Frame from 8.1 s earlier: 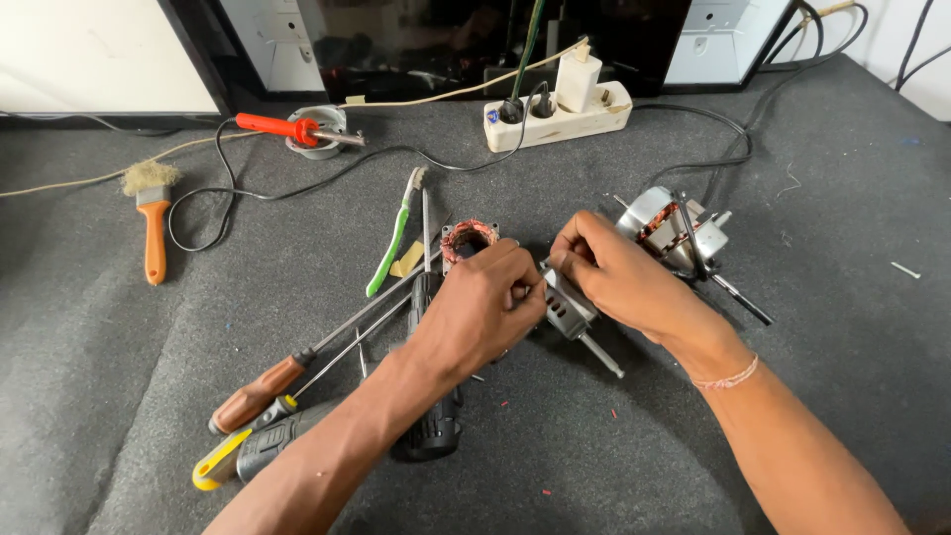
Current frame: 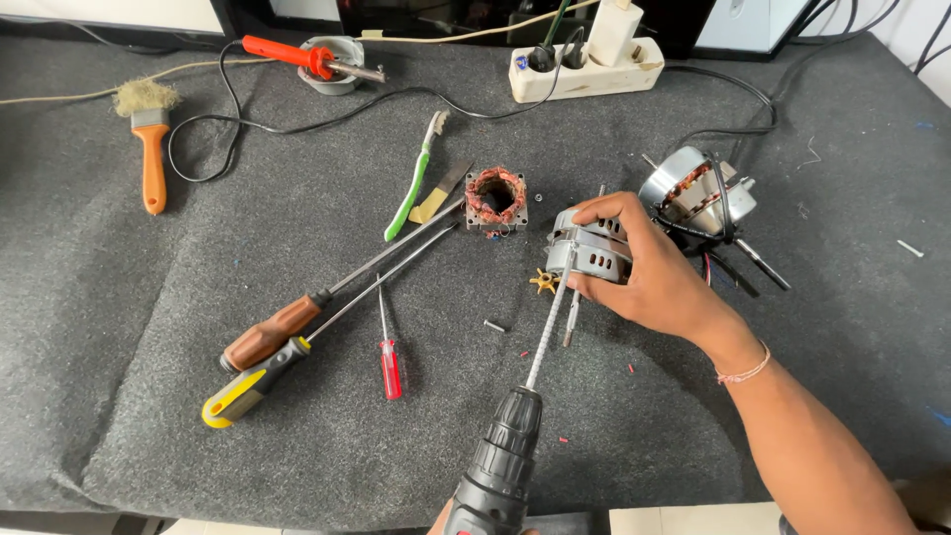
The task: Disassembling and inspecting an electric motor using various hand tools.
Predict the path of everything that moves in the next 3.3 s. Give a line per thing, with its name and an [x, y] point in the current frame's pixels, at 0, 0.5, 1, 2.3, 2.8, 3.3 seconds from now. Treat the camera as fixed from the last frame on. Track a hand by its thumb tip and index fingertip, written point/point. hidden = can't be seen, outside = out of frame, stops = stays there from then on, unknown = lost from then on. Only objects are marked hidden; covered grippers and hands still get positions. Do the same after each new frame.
right hand: [570, 278]/[582, 221] [577, 286]/[585, 223] [573, 285]/[584, 224] [569, 292]/[556, 233] stops

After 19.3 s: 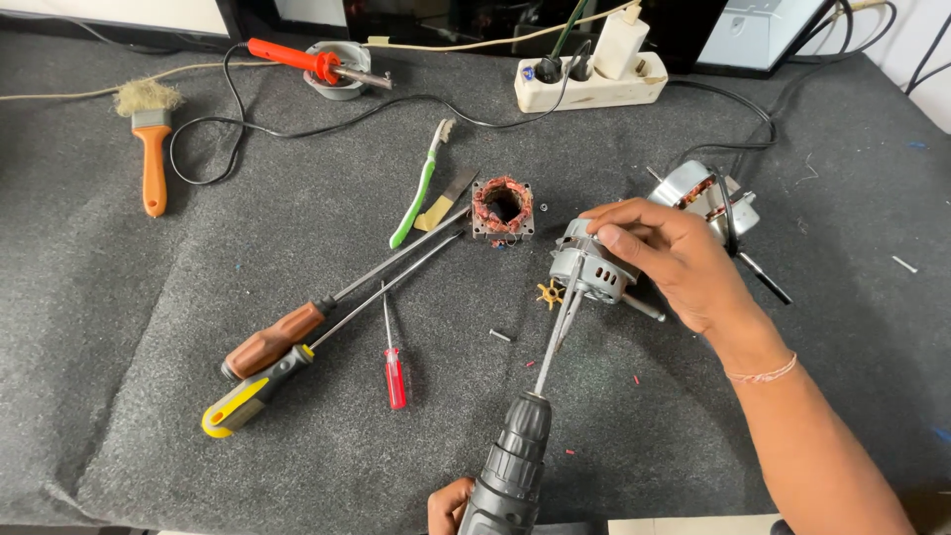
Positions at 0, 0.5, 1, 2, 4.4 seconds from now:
right hand: [601, 234]/[591, 230] [612, 229]/[605, 224] [521, 243]/[515, 233] [558, 202]/[553, 193] [610, 251]/[591, 233]

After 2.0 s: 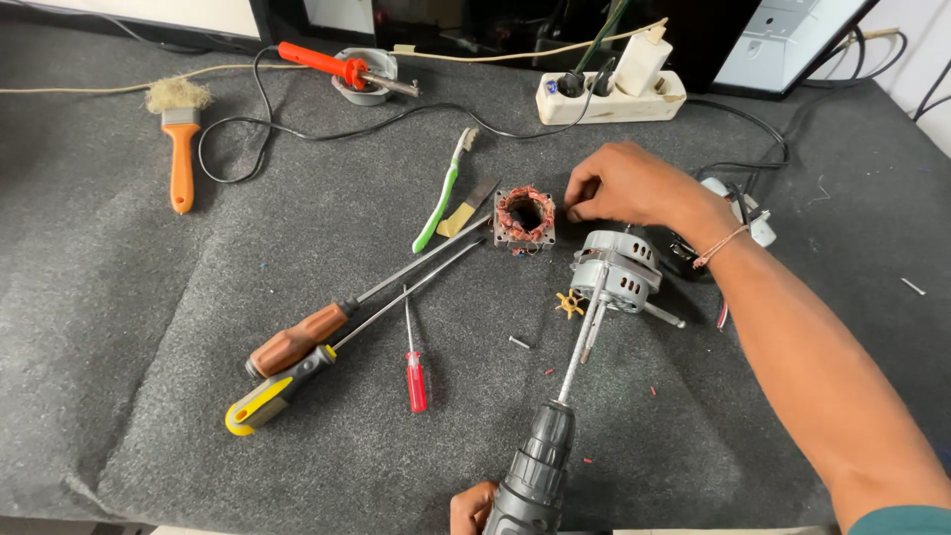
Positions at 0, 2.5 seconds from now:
right hand: [577, 214]/[572, 205] [632, 263]/[614, 245]

